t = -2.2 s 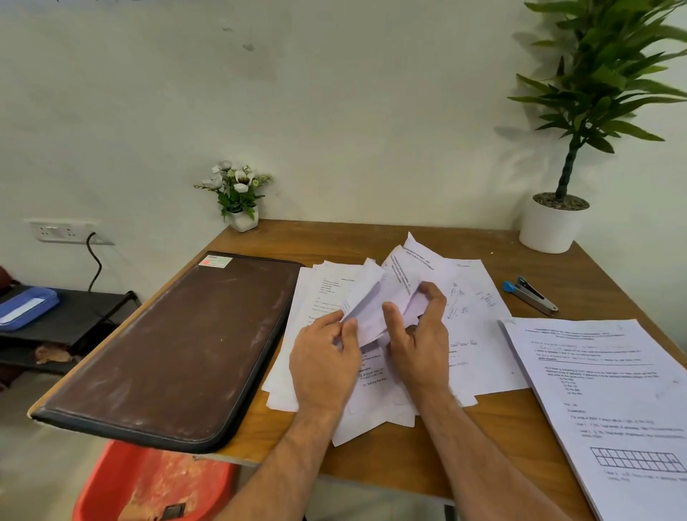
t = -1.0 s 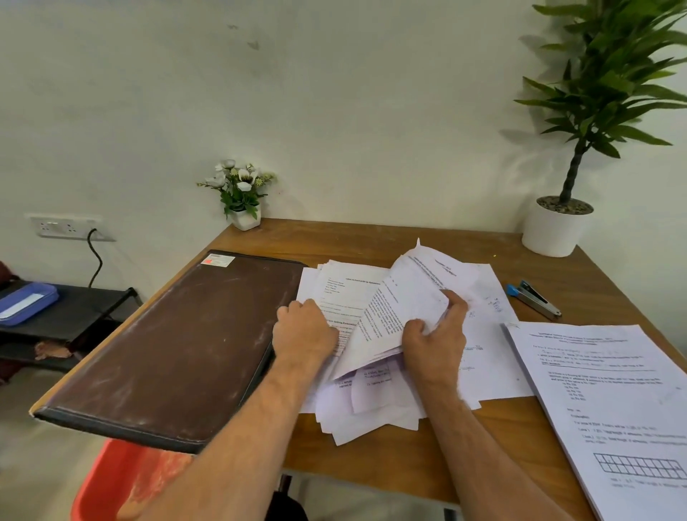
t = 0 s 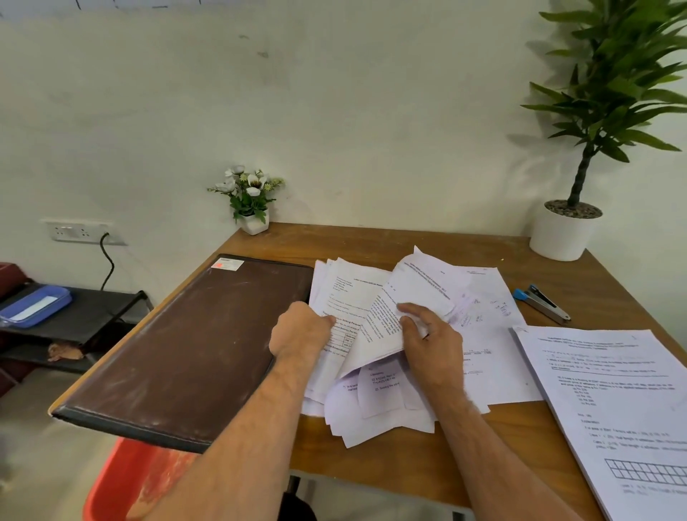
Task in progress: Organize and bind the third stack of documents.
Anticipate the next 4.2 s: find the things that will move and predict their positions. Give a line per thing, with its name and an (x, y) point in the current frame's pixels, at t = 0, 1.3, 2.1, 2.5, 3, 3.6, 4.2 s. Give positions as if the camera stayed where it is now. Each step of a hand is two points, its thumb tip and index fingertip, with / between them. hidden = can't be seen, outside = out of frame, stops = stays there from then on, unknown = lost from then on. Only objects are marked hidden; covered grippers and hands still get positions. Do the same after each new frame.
white printed letter with small table: (343, 317) (368, 318) (399, 195) (425, 184) (448, 416) (434, 415) (432, 405)
printed sheet with triangle diagram: hidden hidden hidden hidden (353, 303) (353, 303) (367, 305)
loose pile of printed papers: (392, 322) (394, 326) (407, 300) stops
left hand: (334, 316)/(310, 315) (370, 296)/(366, 293) (327, 176)/(334, 162) (328, 183)/(333, 158) (359, 320)/(346, 305) (374, 340)/(383, 331) (361, 312)/(325, 289)
right hand: (404, 318)/(402, 302) (397, 304)/(452, 269) (417, 214)/(479, 180) (439, 238)/(467, 220) (462, 377)/(476, 356) (411, 333)/(400, 309) (418, 327)/(411, 325)

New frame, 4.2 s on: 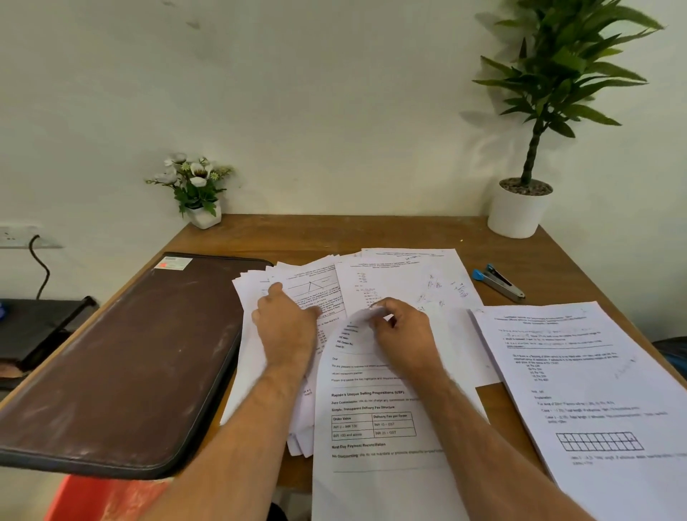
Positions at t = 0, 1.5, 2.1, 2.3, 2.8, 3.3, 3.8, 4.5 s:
white printed letter with small table: (381, 403) (387, 406) (340, 302) (346, 312) (390, 355) (391, 421) (387, 425) (392, 428)
printed sheet with triangle diagram: (320, 299) (310, 297) (223, 390) (217, 402) (309, 485) (330, 509) (324, 510) (330, 514)
printed sheet with columns of answers: hidden hidden hidden hidden (287, 298) (287, 298) (287, 298) (303, 309)
left hand: (318, 304)/(279, 283) (287, 274)/(290, 293) (274, 152)/(294, 144) (271, 92)/(296, 112) (311, 210)/(329, 209) (326, 321)/(334, 311) (291, 324)/(298, 307) (265, 302)/(262, 299)
right hand: (377, 316)/(369, 314) (359, 313)/(355, 311) (321, 170)/(325, 150) (313, 121)/(328, 81) (328, 198)/(345, 164) (348, 320)/(353, 293) (352, 324)/(349, 326) (357, 329)/(352, 329)

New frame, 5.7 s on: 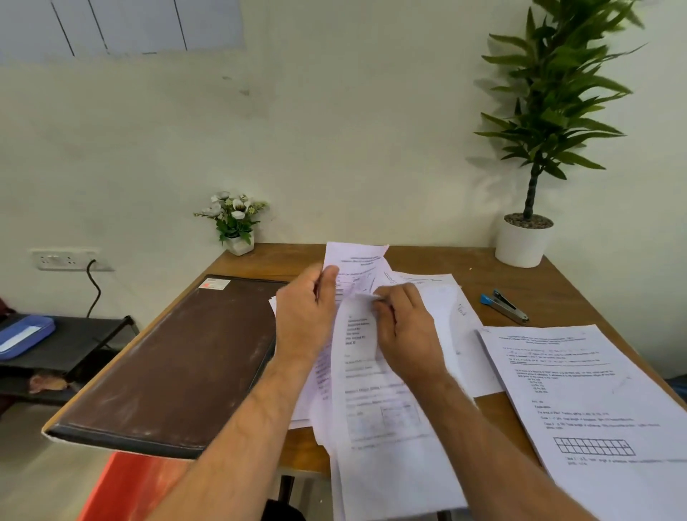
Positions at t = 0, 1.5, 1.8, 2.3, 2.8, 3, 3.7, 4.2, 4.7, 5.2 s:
white printed letter with small table: (389, 392) (383, 394) (382, 364) (377, 391) (382, 394) (386, 408) (387, 415) (382, 408) (379, 410) (382, 414)
printed sheet with columns of answers: (346, 281) (297, 423) (308, 424) (297, 467) (320, 457) (329, 455) hidden hidden hidden hidden
loose pile of printed papers: (429, 295) (429, 295) (429, 295) (429, 295) (429, 295) (429, 295) (349, 313) (351, 310) (344, 304) (354, 302)
left hand: (330, 265)/(330, 289) (327, 296)/(342, 314) (301, 268)/(367, 280) (328, 360)/(350, 334) (314, 323)/(322, 317) (304, 341)/(299, 321) (331, 323)/(336, 315) (332, 317)/(332, 327) (333, 328)/(319, 309) (317, 320)/(323, 313)
right hand: (375, 298)/(372, 295) (371, 291)/(376, 296) (362, 247)/(364, 245) (348, 292)/(355, 268) (364, 307)/(354, 311) (369, 329)/(354, 325) (356, 341)/(357, 312) (365, 330)/(358, 301) (356, 330)/(354, 293) (367, 341)/(359, 333)

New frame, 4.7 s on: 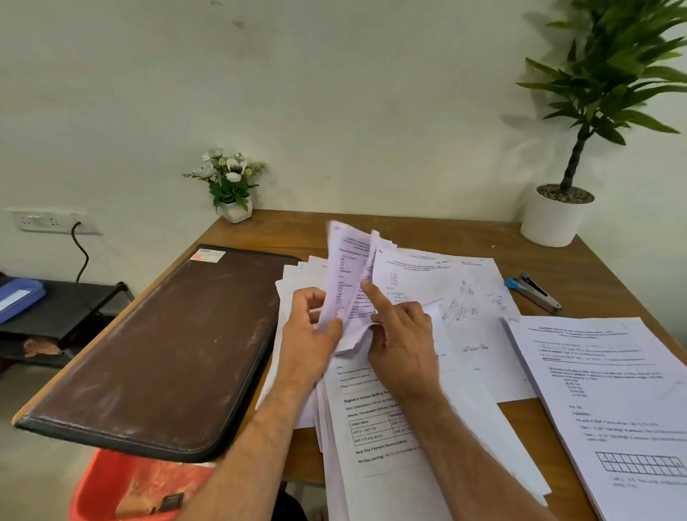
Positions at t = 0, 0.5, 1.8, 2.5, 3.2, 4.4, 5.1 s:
loose pile of printed papers: (360, 295) (374, 291) (375, 302) (346, 302) (360, 304) (369, 308) (374, 297)
left hand: (344, 317)/(328, 297) (326, 307)/(332, 300) (324, 318)/(301, 290) (320, 298)/(321, 296) (324, 320)/(309, 305) (317, 322)/(307, 314) (327, 302)/(324, 308)
right hand: (370, 321)/(370, 280) (381, 334)/(372, 323) (403, 329)/(390, 315) (398, 325)/(388, 301) (386, 342)/(384, 319) (378, 334)/(388, 324) (378, 336)/(383, 320)

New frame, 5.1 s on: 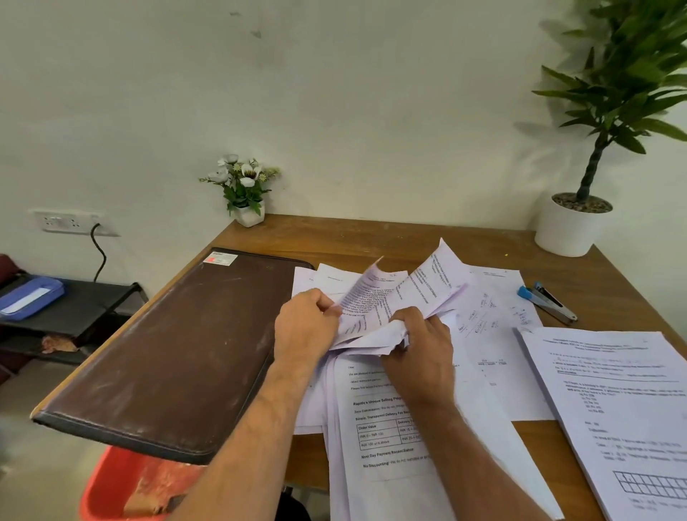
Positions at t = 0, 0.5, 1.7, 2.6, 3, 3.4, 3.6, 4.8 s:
white sheet with short printed list: hidden hidden (354, 294) (354, 294) (354, 294) (356, 298) (356, 301) (376, 271)
loose pile of printed papers: (386, 303) (394, 303) (398, 303) (415, 302) (416, 299) (417, 298) (417, 298) (424, 291)
left hand: (337, 306)/(333, 312) (370, 334)/(381, 332) (359, 331)/(364, 330) (355, 321)/(304, 303) (354, 315)/(310, 306) (362, 313)/(301, 303) (344, 313)/(300, 306) (355, 269)/(349, 280)
right hand: (387, 341)/(393, 326) (388, 341)/(396, 318) (374, 329)/(407, 282) (388, 340)/(399, 330) (389, 336)/(398, 327) (390, 339)/(400, 326) (389, 342)/(398, 327) (395, 336)/(401, 318)

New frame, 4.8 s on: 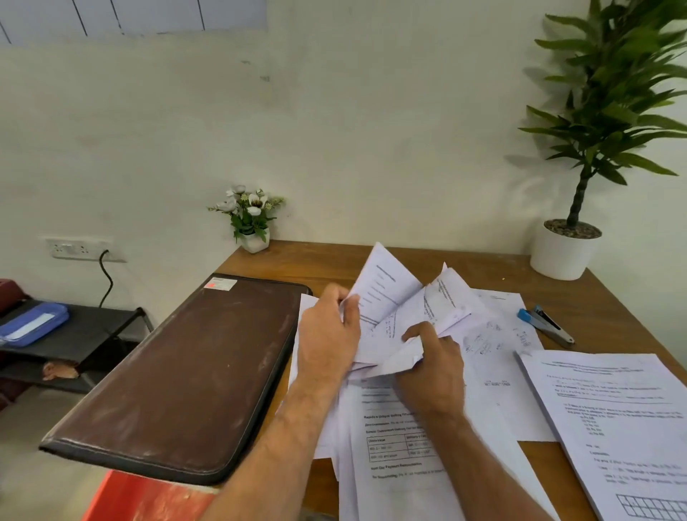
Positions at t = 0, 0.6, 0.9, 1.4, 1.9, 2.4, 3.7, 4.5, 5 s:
white printed letter with small table: (410, 432) (398, 364) (385, 287) (452, 369) (410, 453) (411, 464) (412, 472) (431, 477) (420, 471)
white sheet with short printed list: (378, 295) (354, 243) (333, 159) (306, 413) (368, 367) (335, 492) hidden hidden hidden
loose pile of printed papers: (424, 314) (385, 328) stops
left hand: (356, 292)/(351, 303) (335, 228)/(338, 238) (327, 179)/(336, 155) (343, 220)/(373, 235) (338, 345)/(354, 336) (370, 356)/(370, 342) (359, 368)/(367, 349) (317, 371)/(323, 345) (346, 356)/(303, 338)
right hand: (396, 358)/(402, 340) (409, 267)/(397, 248) (419, 186)/(394, 142) (412, 214)/(368, 132) (408, 380)/(407, 369) (398, 364)/(384, 343) (384, 370)/(375, 342) (420, 366)/(415, 352) (412, 365)/(407, 355)

